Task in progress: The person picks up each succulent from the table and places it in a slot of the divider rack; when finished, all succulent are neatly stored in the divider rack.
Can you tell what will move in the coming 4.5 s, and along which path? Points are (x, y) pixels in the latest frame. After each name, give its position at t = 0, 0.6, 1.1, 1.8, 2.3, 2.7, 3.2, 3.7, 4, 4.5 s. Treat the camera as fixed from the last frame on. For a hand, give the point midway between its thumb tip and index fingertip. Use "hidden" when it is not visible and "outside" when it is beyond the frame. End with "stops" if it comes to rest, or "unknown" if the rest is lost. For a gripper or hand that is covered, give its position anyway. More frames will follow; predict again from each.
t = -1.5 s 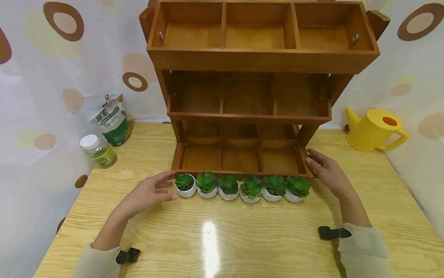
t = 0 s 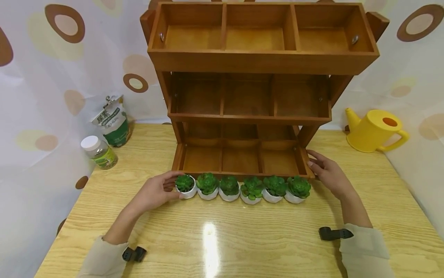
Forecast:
small spiky succulent in white pot: (185, 185) (185, 188) (181, 183) (174, 149) (175, 126) (180, 112) (182, 99) (188, 96) (191, 96) (196, 99)
left hand: (192, 182) (193, 185) (187, 180) (179, 148) (181, 126) (185, 112) (189, 101) (196, 98) (199, 99) (203, 103)

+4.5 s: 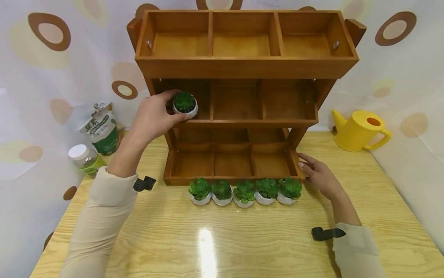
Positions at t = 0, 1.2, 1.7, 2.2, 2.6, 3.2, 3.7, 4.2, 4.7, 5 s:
left hand: (193, 108) (193, 108) (183, 123) (191, 150) (194, 169) (191, 179) (193, 181) (194, 186) (201, 188) (205, 189)

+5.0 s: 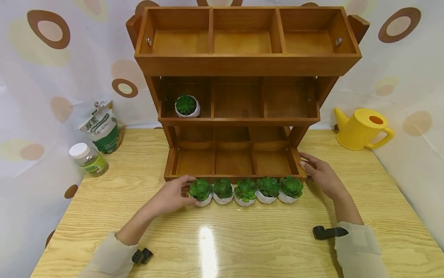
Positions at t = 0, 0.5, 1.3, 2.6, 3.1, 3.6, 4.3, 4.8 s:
leafy green succulent in white pot: (201, 192) (201, 193) (200, 181) (215, 112) (228, 101) (238, 98) (242, 99) (245, 103)
left hand: (205, 188) (211, 191) (209, 180) (223, 115) (235, 103) (243, 100) (249, 101) (252, 106)

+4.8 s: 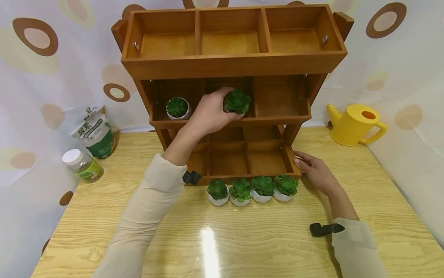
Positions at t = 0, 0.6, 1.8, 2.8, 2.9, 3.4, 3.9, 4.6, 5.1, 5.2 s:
left hand: (243, 106) (243, 105) (215, 153) (210, 192) (210, 192) (214, 191) (218, 188) (224, 189) (226, 192) (226, 193)

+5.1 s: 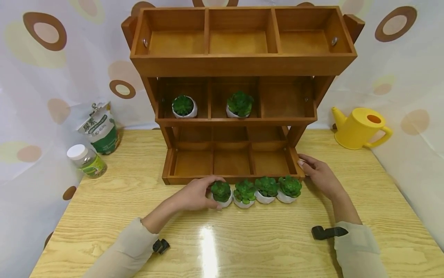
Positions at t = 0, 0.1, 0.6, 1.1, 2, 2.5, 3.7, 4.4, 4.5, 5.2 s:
dark green succulent in white pot: (221, 194) (221, 194) (221, 192) (224, 179) (247, 152) (261, 133) (295, 97) (299, 99) (297, 100) (293, 102)
left hand: (229, 192) (230, 193) (229, 190) (231, 178) (254, 153) (267, 135) (299, 99) (301, 101) (299, 102) (295, 103)

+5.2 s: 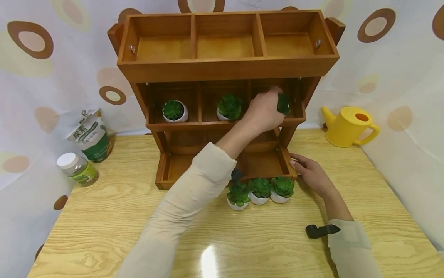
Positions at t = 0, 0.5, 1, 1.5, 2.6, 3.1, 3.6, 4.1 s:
left hand: (284, 104) (283, 109) (262, 132) (235, 160) (235, 190) (240, 192) stops

